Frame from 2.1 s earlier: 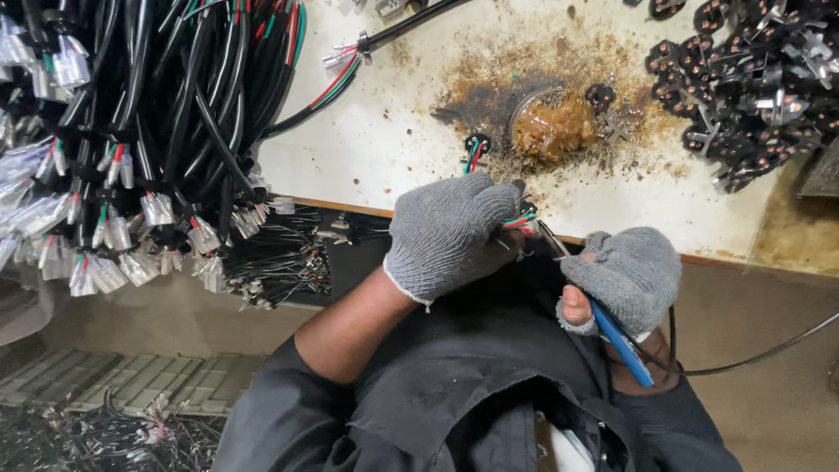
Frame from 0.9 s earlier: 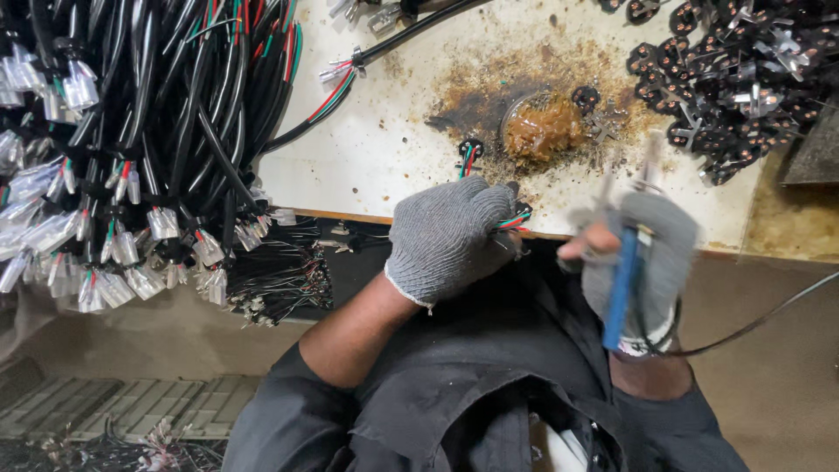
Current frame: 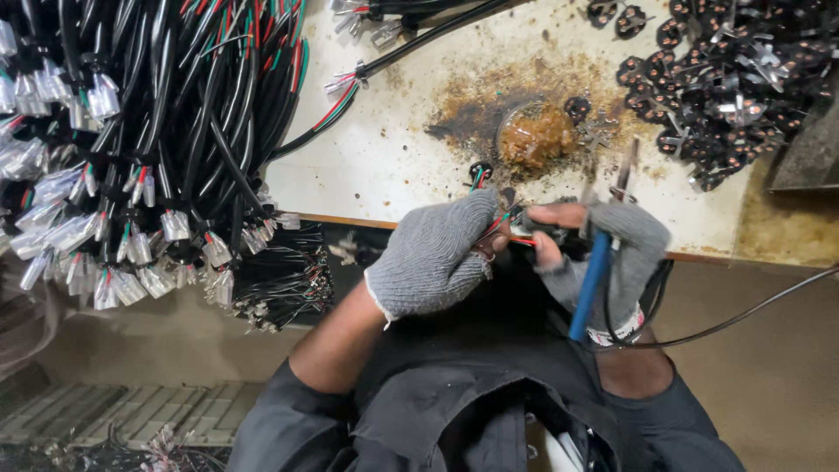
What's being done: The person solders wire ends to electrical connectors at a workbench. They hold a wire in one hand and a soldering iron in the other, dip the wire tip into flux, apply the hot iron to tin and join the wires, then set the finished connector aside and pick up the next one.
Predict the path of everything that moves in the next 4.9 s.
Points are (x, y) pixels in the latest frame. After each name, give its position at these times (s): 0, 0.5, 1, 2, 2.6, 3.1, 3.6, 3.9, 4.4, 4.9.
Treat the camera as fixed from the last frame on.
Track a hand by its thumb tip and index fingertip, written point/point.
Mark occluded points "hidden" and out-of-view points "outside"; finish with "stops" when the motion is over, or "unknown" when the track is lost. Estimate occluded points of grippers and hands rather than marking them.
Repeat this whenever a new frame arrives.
blue-handled soldering iron: (603, 240) (620, 250) (622, 248) (626, 247) (646, 233) (621, 220) (613, 219) (617, 215) (607, 253) (562, 250)
cable bunch with red and green wires and round black connectors: (492, 223) (499, 226) (502, 239) (502, 235) (443, 166) (447, 132) (448, 133) (450, 133) (472, 243) (485, 240)
left hand: (495, 249)/(489, 227) (512, 248)/(507, 231) (517, 257)/(512, 247) (524, 263)/(519, 246) (482, 195)/(464, 201) (484, 152)/(468, 149) (483, 156)/(469, 149) (485, 152)/(469, 147) (487, 283)/(475, 269) (498, 274)/(497, 251)
right hand: (533, 235)/(568, 214) (540, 246)/(586, 231) (543, 248)/(556, 236) (546, 250)/(589, 220) (555, 222)/(608, 212) (545, 208)/(617, 190) (542, 213)/(573, 193) (542, 205)/(598, 182) (518, 249)/(541, 210) (524, 243)/(518, 231)

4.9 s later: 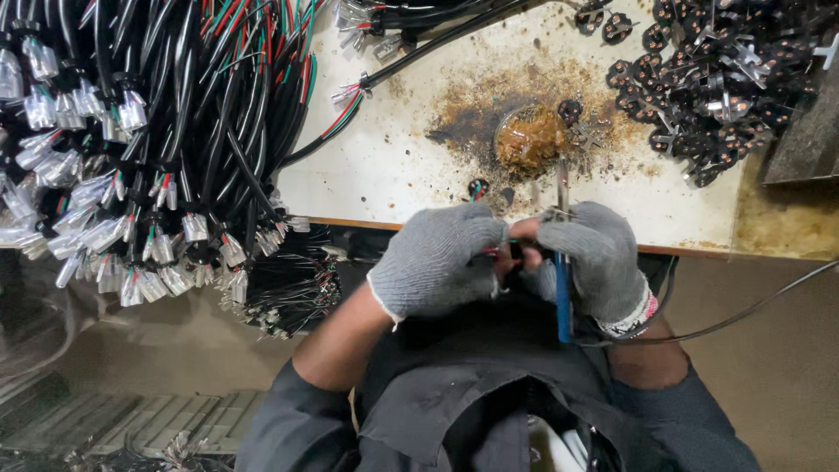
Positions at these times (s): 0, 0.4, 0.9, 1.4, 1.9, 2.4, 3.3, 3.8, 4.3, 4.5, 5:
blue-handled soldering iron: (562, 249) (577, 240) (569, 243) (585, 257) (580, 296) (569, 297) (576, 304) (575, 304) (626, 244) (604, 242) (583, 247)
cable bunch with red and green wires and round black connectors: (488, 241) (484, 217) (484, 219) (486, 218) (488, 218) stops
left hand: (500, 274)/(499, 252) (499, 243)/(487, 226) (500, 242)/(490, 226) (507, 236)/(490, 226) (508, 233)/(492, 230) (512, 233)/(494, 230) (513, 243)/(507, 213) (513, 231)/(501, 221) (516, 231)/(497, 224) (511, 238)/(499, 225) (514, 244)/(499, 227)
right hand: (526, 243)/(519, 231) (519, 236)/(531, 204) (518, 238)/(524, 212) (532, 274)/(557, 238) (548, 282)/(550, 268) (542, 289)/(541, 273) (544, 291)/(548, 276) (546, 289)/(551, 274) (579, 255)/(583, 237) (549, 243)/(581, 222) (535, 236)/(541, 227)

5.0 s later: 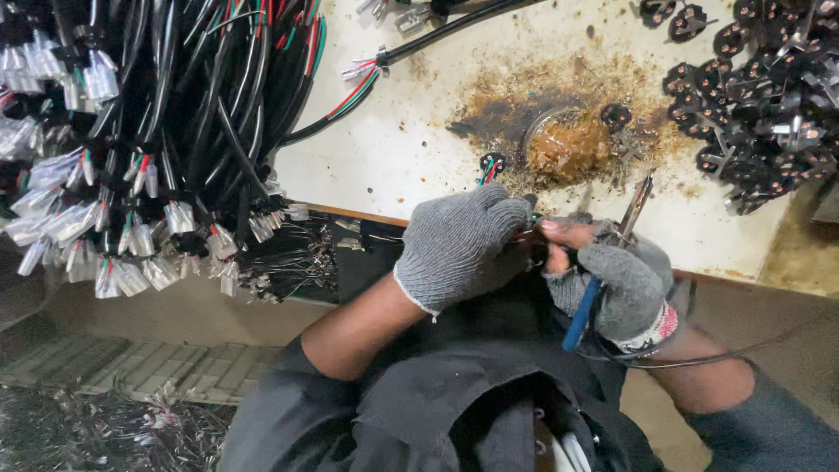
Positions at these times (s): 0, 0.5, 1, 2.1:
blue-handled soldering iron: (606, 262) (630, 277) (617, 263) (595, 258)
cable bunch with red and green wires and round black connectors: (511, 219) (510, 218) (514, 217) (517, 245)
left hand: (528, 247)/(515, 228) (528, 239)/(518, 223) (527, 239)/(515, 227) (507, 277)/(530, 246)
right hand: (554, 243)/(563, 236) (568, 242)/(571, 226) (560, 233)/(564, 214) (550, 239)/(549, 220)

